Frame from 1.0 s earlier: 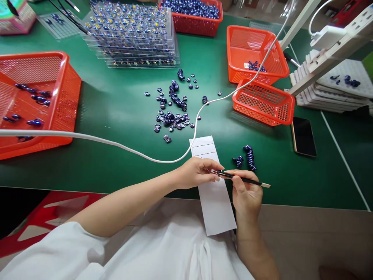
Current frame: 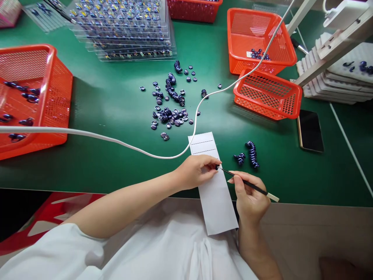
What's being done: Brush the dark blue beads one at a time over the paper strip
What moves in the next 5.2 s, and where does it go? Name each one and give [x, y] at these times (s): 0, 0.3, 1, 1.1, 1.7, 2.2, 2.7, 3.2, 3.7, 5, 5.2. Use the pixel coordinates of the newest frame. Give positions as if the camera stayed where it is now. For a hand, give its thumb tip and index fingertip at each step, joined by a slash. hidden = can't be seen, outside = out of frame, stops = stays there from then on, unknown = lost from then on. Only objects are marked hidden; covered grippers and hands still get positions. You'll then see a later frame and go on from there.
black tweezers with pale end: [250, 184] [250, 185] [246, 188] [250, 186] [245, 185] [245, 185] [247, 182] [256, 188] [277, 187] [228, 172] [226, 172]
left hand: [216, 171]/[221, 165] [216, 171]/[222, 166] [214, 170]/[220, 166] [214, 170]/[220, 166] [214, 171]/[220, 166] [213, 172]/[221, 167] [212, 173]/[221, 169] [195, 154]/[205, 147] [230, 161]/[238, 155] [191, 171]/[198, 174] [191, 172]/[199, 174]
right hand: [235, 177]/[237, 176] [235, 177]/[236, 175] [232, 181]/[234, 178] [235, 180]/[238, 177] [231, 179]/[231, 177] [232, 178]/[232, 175] [234, 175]/[233, 174] [244, 181]/[244, 177] [269, 178]/[268, 179] [215, 169]/[217, 171] [214, 170]/[216, 171]

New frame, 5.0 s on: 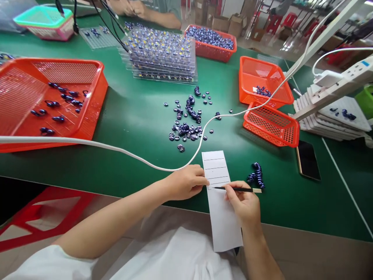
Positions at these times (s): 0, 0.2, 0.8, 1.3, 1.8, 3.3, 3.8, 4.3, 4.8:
black tweezers with pale end: [238, 189] [236, 189] [237, 190] [236, 190] [246, 189] [261, 197] [254, 198] stops
left hand: [202, 184]/[208, 187] [203, 185]/[209, 188] [204, 185]/[209, 188] [204, 186]/[209, 188] [203, 183]/[212, 179] [225, 184]/[227, 176] [223, 182]/[227, 178] stops
right hand: [226, 185]/[226, 186] [225, 185]/[226, 187] [227, 186]/[227, 188] [225, 185]/[227, 188] [236, 186]/[235, 188] [252, 189]/[251, 190] [243, 191]/[242, 188] stops

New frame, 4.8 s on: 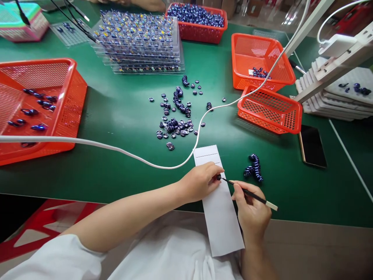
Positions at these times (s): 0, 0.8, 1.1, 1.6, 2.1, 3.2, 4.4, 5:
black tweezers with pale end: [249, 194] [249, 200] [250, 196] [254, 195] [249, 193] [249, 193] [294, 207] [281, 198]
left hand: [217, 179]/[223, 175] [217, 179]/[224, 174] [216, 178]/[224, 174] [215, 178]/[224, 175] [216, 178]/[224, 175] [215, 178]/[224, 175] [248, 179]/[242, 171] [224, 176]/[222, 175]
right hand: [237, 185]/[236, 183] [234, 191]/[234, 187] [237, 189]/[236, 184] [241, 188]/[241, 184] [235, 187]/[235, 183] [236, 186]/[234, 183] [284, 192]/[282, 194] [273, 188]/[272, 189]

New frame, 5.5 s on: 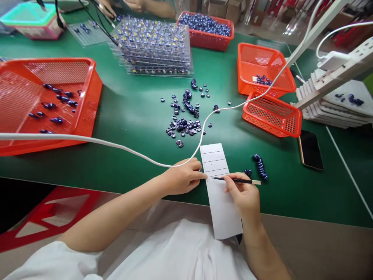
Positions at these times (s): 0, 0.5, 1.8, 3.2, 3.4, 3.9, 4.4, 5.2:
black tweezers with pale end: [237, 180] [235, 180] [266, 189] [255, 187] [264, 188] [260, 192] [259, 192] [258, 193]
left hand: [200, 176]/[208, 179] [201, 178]/[206, 180] [229, 174]/[231, 174] [226, 180]/[233, 175] stops
right hand: [226, 177]/[227, 178] [224, 177]/[224, 178] [258, 181]/[257, 183] [250, 184]/[249, 183] [253, 182]/[253, 181] [248, 185]/[248, 183] [247, 185]/[247, 183] [244, 186]/[244, 184]

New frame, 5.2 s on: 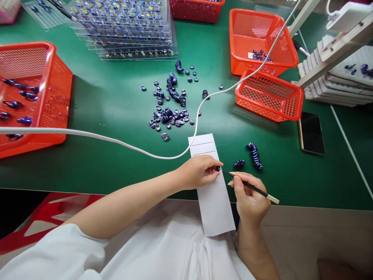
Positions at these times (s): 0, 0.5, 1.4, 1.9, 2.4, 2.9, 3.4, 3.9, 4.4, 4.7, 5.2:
black tweezers with pale end: [250, 186] [250, 187] [248, 184] [261, 185] [281, 192] [274, 189] [265, 184] [240, 188] [238, 182] [226, 178] [218, 173]
dark blue bead: hidden hidden hidden hidden [240, 166] [230, 165] [221, 166] [210, 175] [200, 170] hidden hidden
left hand: [218, 172]/[223, 168] [217, 172]/[222, 169] [217, 173]/[223, 168] [182, 135]/[187, 121] [237, 171]/[237, 165] [222, 165]/[226, 164] [220, 170]/[220, 169] [211, 180]/[212, 174] [199, 175]/[204, 167] [184, 173]/[189, 166] [185, 182]/[191, 177]
right hand: [236, 178]/[236, 176] [236, 179]/[237, 177] [235, 178]/[235, 176] [245, 174]/[246, 174] [273, 180]/[273, 183] [265, 177]/[265, 180] [260, 178]/[258, 176] [232, 186]/[232, 182] [228, 180]/[227, 177] [213, 176]/[214, 175] [206, 172]/[209, 172]

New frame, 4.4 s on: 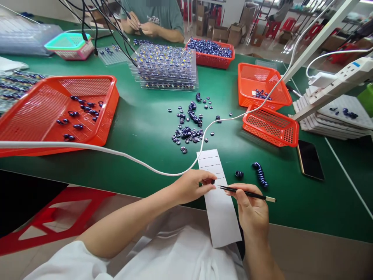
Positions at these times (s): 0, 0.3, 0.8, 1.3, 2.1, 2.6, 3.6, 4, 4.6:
black tweezers with pale end: [247, 194] [236, 190] [229, 186] [230, 186] [252, 191] [257, 195] [252, 195] stops
dark blue bead: [213, 181] hidden hidden hidden [201, 181] [221, 178] stops
left hand: [212, 186]/[216, 179] [199, 182]/[204, 177] [198, 192]/[204, 188] [199, 193]/[203, 188] [202, 188]/[205, 180] [223, 185]/[225, 177] stops
right hand: [238, 191]/[237, 189] [225, 187]/[225, 187] [218, 183]/[220, 185] [219, 183]/[221, 184] [240, 185]/[239, 186] [248, 188]/[247, 188] [241, 188]/[239, 187] stops

